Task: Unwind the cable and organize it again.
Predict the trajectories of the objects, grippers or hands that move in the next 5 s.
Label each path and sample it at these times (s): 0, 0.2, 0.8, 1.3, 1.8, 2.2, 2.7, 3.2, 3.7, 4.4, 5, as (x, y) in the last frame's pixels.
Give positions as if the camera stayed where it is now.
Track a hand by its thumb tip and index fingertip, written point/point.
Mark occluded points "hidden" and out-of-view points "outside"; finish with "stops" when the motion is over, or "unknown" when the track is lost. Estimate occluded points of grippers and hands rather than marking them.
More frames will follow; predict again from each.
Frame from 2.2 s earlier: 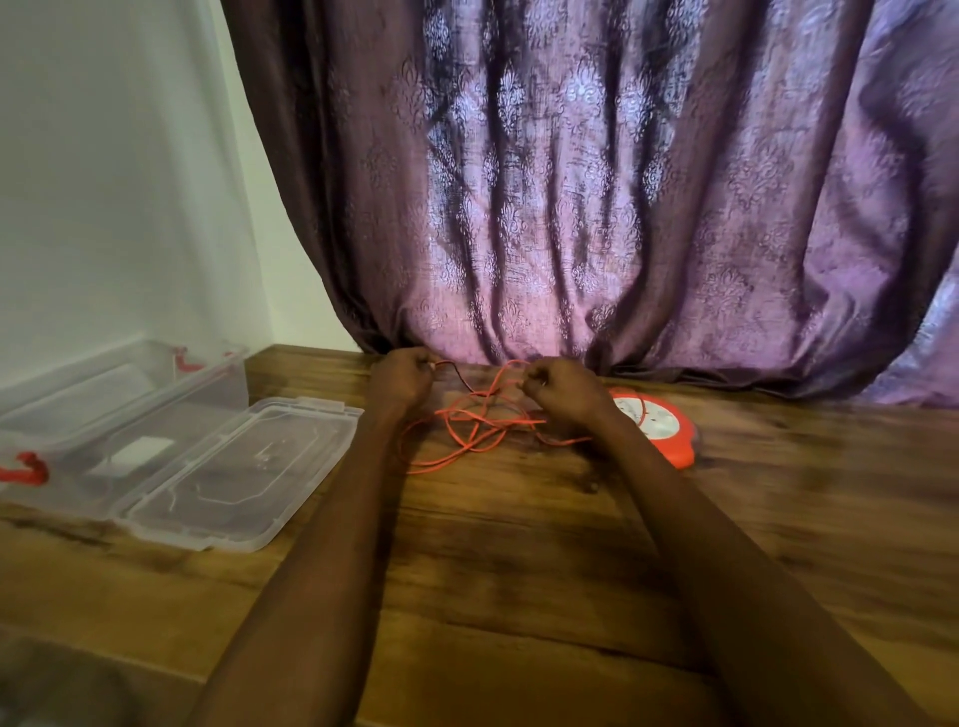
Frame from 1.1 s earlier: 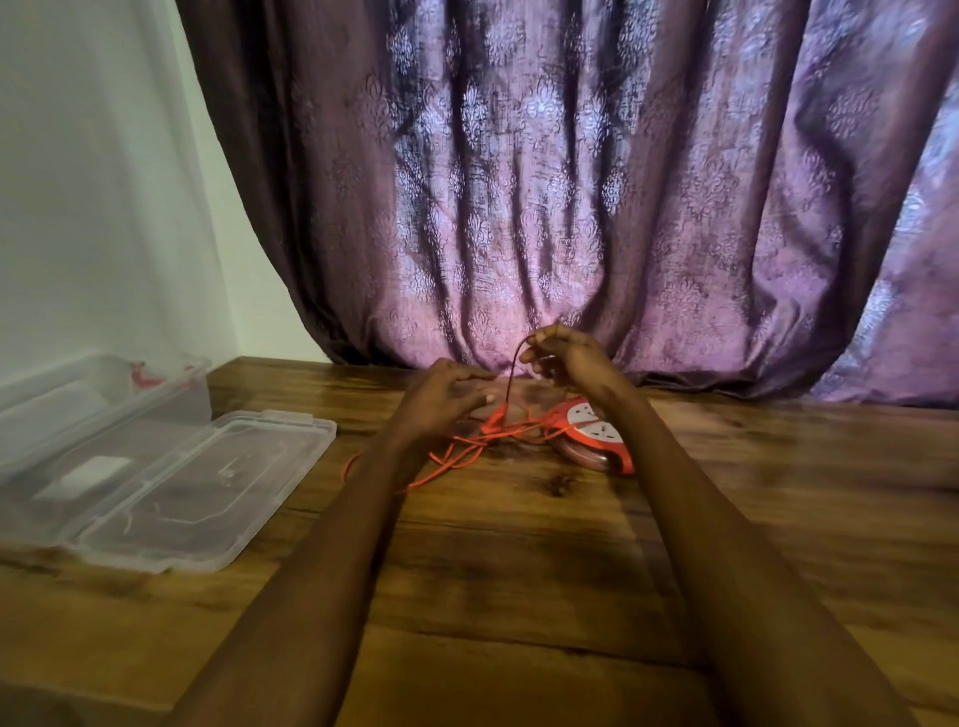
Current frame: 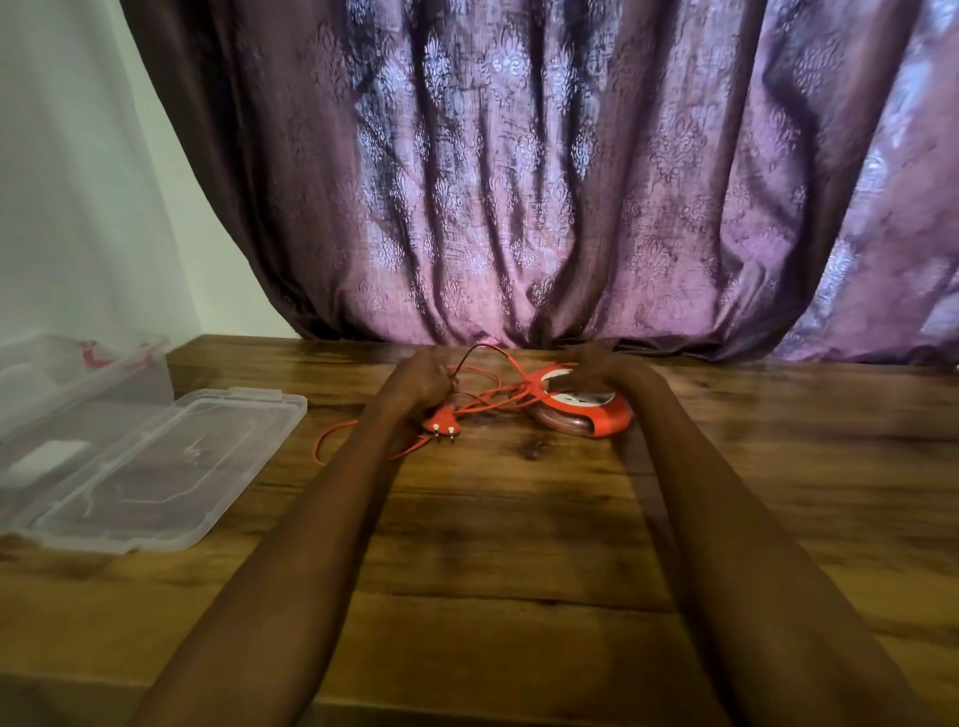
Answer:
orange cable with plug: (468, 405) (471, 406) (449, 411) (453, 402) (470, 393) (473, 392) (471, 395) (482, 394) (467, 403) (483, 400) (480, 397)
left hand: (448, 386)/(447, 398) (446, 392)/(448, 399) (380, 367)/(374, 357) (405, 383)/(392, 390) (446, 362)/(435, 371) (469, 375)/(461, 384) (485, 371)/(481, 376) (473, 363)/(477, 344) (461, 332)/(460, 356) (486, 381)/(495, 368) (470, 379)/(462, 391)
right hand: (546, 388)/(558, 366) (547, 388)/(560, 372) (508, 376)/(513, 381) (516, 368)/(514, 372) (505, 346)/(510, 359) (508, 352)/(485, 355) (510, 347)/(507, 359) (504, 351)/(510, 353) (524, 333)/(514, 347) (545, 306)/(534, 322) (523, 326)/(517, 336)

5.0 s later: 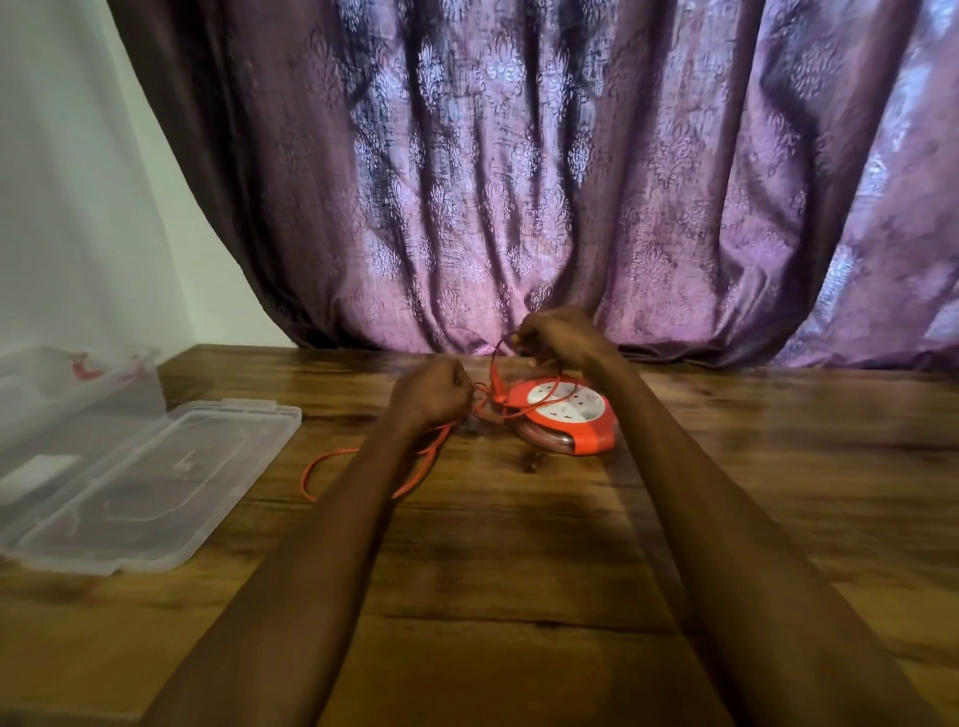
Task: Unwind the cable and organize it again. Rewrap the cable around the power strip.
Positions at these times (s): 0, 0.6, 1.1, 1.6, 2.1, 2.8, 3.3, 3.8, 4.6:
orange cable with plug: (477, 408) (455, 404) (427, 410) (415, 413) (416, 429) (417, 421) (416, 423) (411, 422) (416, 440)
left hand: (467, 389)/(459, 401) (453, 390)/(454, 403) (435, 401)/(459, 384) (425, 393)/(435, 389) (438, 425)/(431, 417) (426, 405)/(419, 414) (421, 414)/(424, 412) (418, 414)/(420, 403) (437, 368)/(447, 380)
right hand: (520, 334)/(514, 345) (498, 393)/(494, 396) (461, 382)/(464, 394) (453, 390)/(456, 411) (502, 386)/(497, 376) (535, 305)/(542, 308) (513, 368)/(499, 346) (471, 392)/(475, 404) (621, 385)/(631, 372)

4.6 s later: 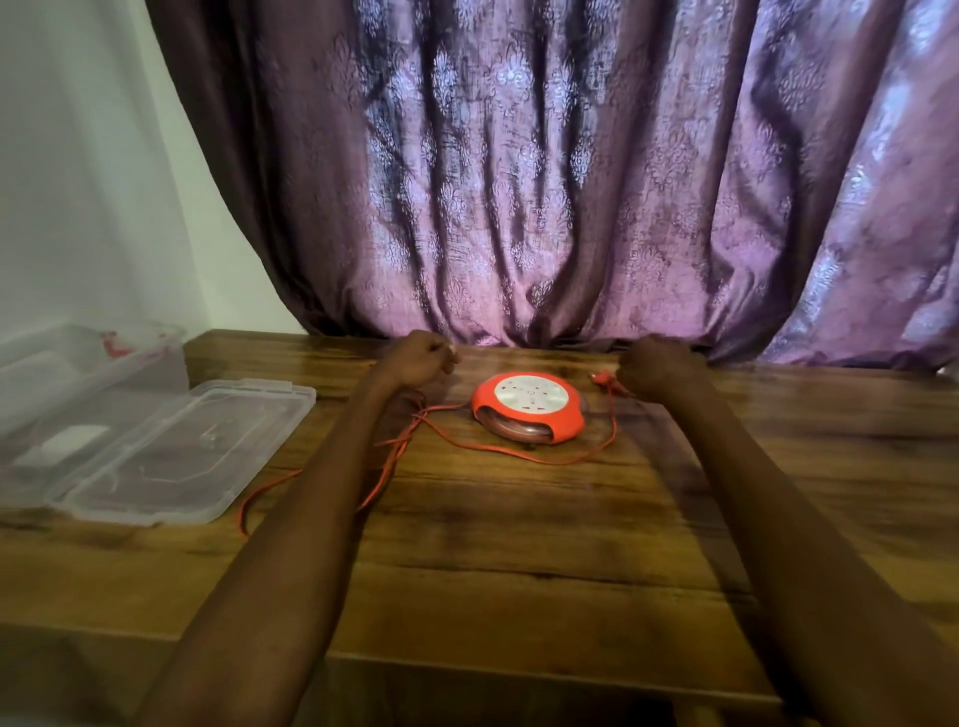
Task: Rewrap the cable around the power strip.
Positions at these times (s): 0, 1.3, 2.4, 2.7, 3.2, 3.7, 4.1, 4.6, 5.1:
round orange and white power strip reel: (529, 405) (478, 372) (398, 274) (402, 281) (430, 319) (425, 336) (426, 336) (418, 326) (411, 320)
orange cable with plug: (424, 418) (410, 421) (420, 389) (455, 380) (465, 404) (471, 407) (471, 415) (461, 416) (468, 397)
left hand: (444, 353)/(453, 365) (465, 371)/(469, 370) (382, 297)/(387, 307) (381, 302)/(383, 306) (404, 326)/(402, 334) (402, 343)/(396, 351) (402, 343)/(397, 349) (397, 336)/(393, 342) (389, 332)/(386, 337)
right hand: (615, 372)/(625, 362) (483, 436)/(475, 326) (443, 377)/(432, 354) (504, 368)/(520, 368) (533, 389)/(527, 387) (540, 380)/(553, 374) (539, 388)/(557, 386) (493, 392)/(491, 388) (518, 356)/(526, 342)

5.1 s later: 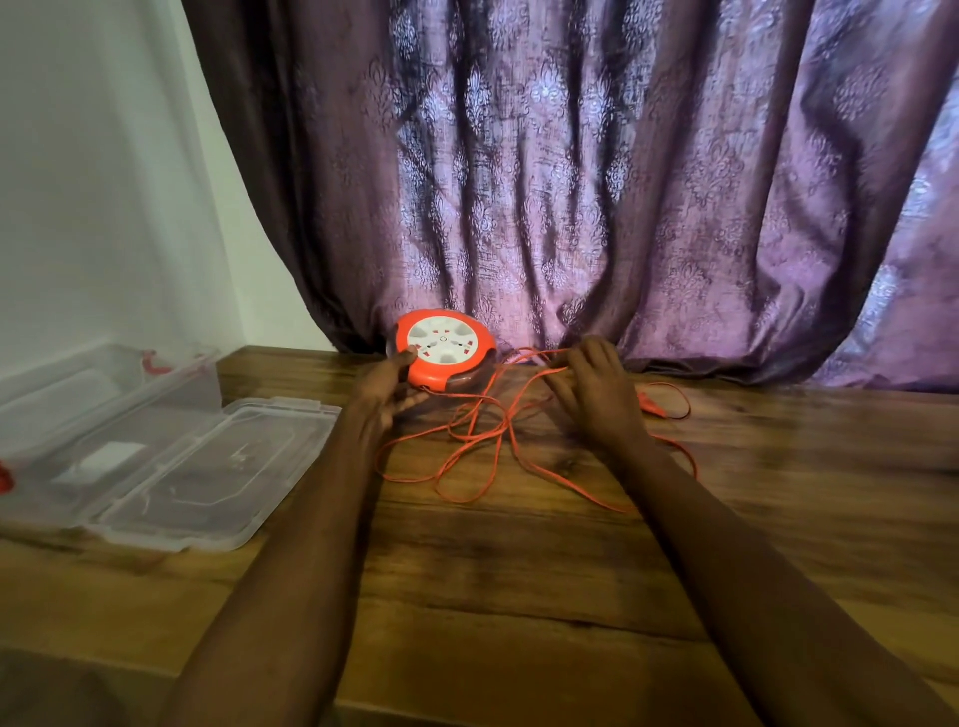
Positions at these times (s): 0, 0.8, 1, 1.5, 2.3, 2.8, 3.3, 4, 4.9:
round orange and white power strip reel: (444, 345) (464, 325) (475, 327) (514, 344) (537, 341) (526, 342) (509, 355) (522, 369) (496, 311)
orange cable with plug: (499, 421) (490, 445) (489, 449) (489, 449) (489, 423) (485, 424) (454, 428) (462, 429) (486, 439)
left hand: (419, 352)/(416, 357) (435, 337)/(437, 337) (447, 338)/(446, 337) (483, 342)/(484, 339) (516, 341)/(515, 338) (506, 349)/(489, 345) (483, 341)/(483, 345) (498, 357)/(488, 353) (476, 330)/(457, 331)
right hand: (551, 378)/(559, 364) (576, 398)/(551, 395) (554, 363)/(539, 347) (560, 388)/(518, 356) (524, 364)/(542, 321) (517, 355)/(536, 324) (551, 395)/(513, 371) (530, 398)/(514, 354) (469, 375)/(490, 374)

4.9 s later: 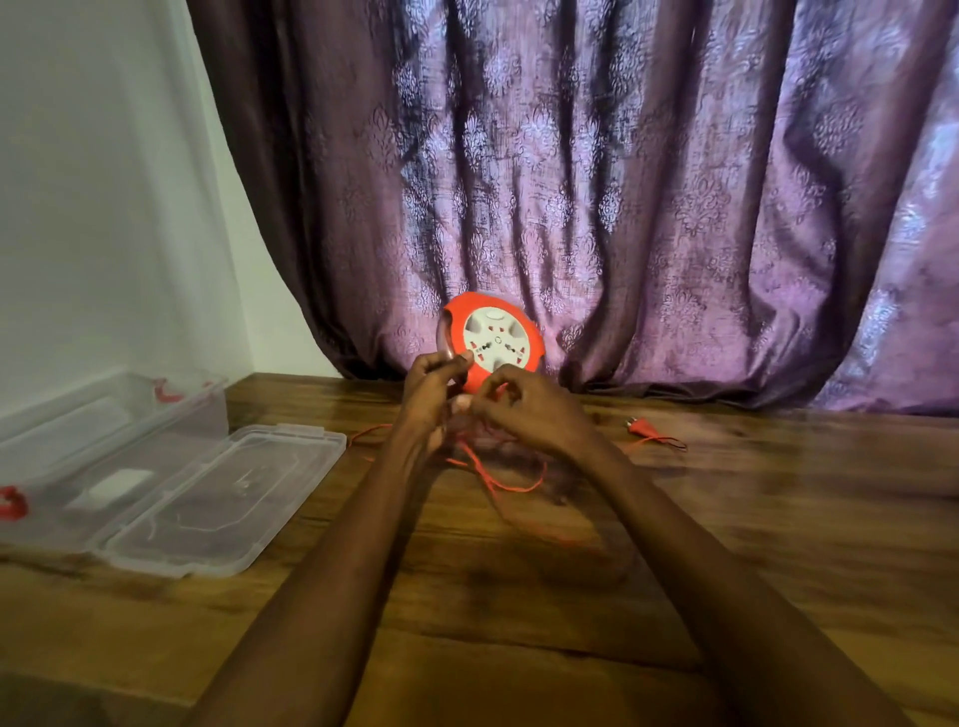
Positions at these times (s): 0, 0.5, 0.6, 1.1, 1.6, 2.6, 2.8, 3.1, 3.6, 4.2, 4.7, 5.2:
round orange and white power strip reel: (493, 339) (484, 339) (496, 348) (488, 335) (465, 339) (512, 394) (521, 378) (550, 369) (505, 346) (493, 339) (456, 319) (446, 328)
orange cable with plug: (482, 465) (468, 468) (468, 468) (472, 467) (481, 467) (506, 483) (506, 479) (485, 496) (462, 462) (457, 461) (481, 413) (513, 435)
left hand: (473, 358)/(455, 359) (454, 352)/(455, 350) (461, 355)/(461, 354) (459, 348)/(465, 345) (444, 351)/(443, 348) (489, 367)/(486, 376) (493, 365)/(484, 364) (529, 383)/(512, 366) (477, 361)/(461, 359) (463, 351)/(457, 350) (433, 340)/(429, 336) (424, 350)/(418, 348)
right hand: (465, 403)/(487, 401) (526, 387)/(514, 371) (534, 382)/(521, 364) (488, 416)/(492, 399) (501, 421)/(502, 416) (528, 419)/(498, 409) (524, 409)/(511, 368) (543, 358)/(559, 366) (501, 408)/(487, 389) (502, 425)/(505, 415) (525, 425)/(524, 409) (558, 422)/(534, 386)

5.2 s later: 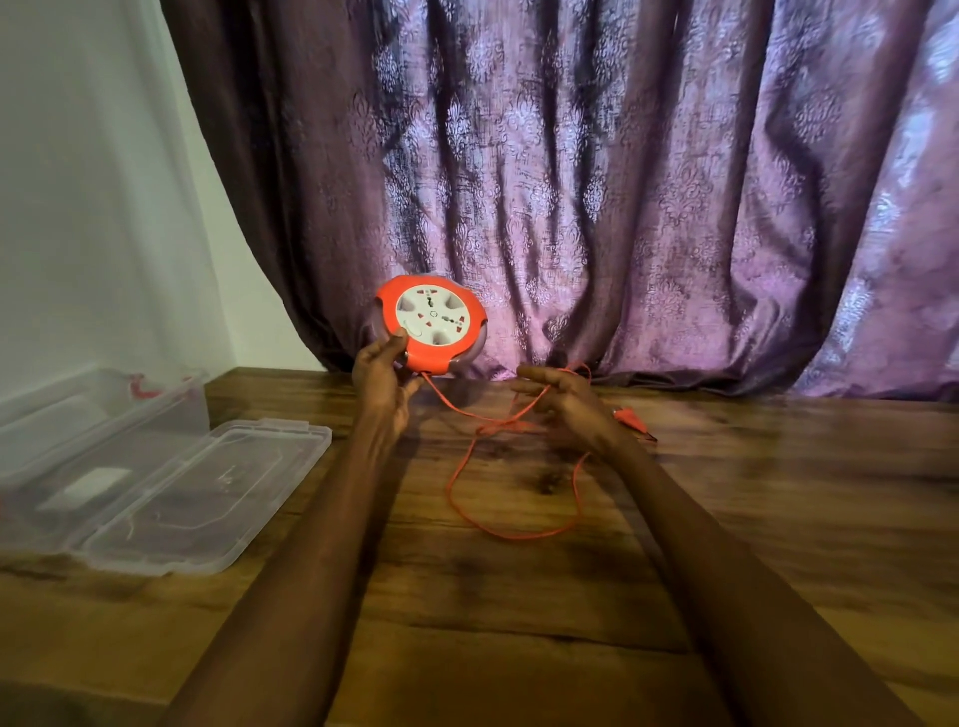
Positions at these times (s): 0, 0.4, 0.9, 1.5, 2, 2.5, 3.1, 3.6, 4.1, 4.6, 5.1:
round orange and white power strip reel: (432, 319) (415, 323) (455, 336) (498, 383) (541, 354) (496, 381) (542, 369) (500, 379) (539, 372) (495, 373) (509, 379)
orange cable with plug: (501, 426) (517, 434) (516, 449) (506, 457) (514, 509) (478, 516) (480, 520) (438, 522) (465, 490) (491, 553) (492, 521)
left hand: (409, 341)/(404, 340) (397, 342)/(391, 338) (419, 347)/(417, 346) (471, 358)/(470, 358) (517, 368)/(501, 353) (469, 354)/(474, 360) (518, 385)/(502, 367) (467, 356)/(471, 361) (519, 381)/(502, 362) (462, 350)/(467, 355) (483, 369)/(477, 362)
right hand: (545, 412)/(520, 377) (577, 399)/(560, 397) (562, 372)/(547, 353) (512, 409)/(482, 385) (553, 341)/(539, 374) (519, 408)/(483, 384) (549, 349)/(541, 382) (525, 416)/(490, 389) (539, 354)/(547, 374) (528, 389)/(518, 380) (506, 408)/(508, 358)

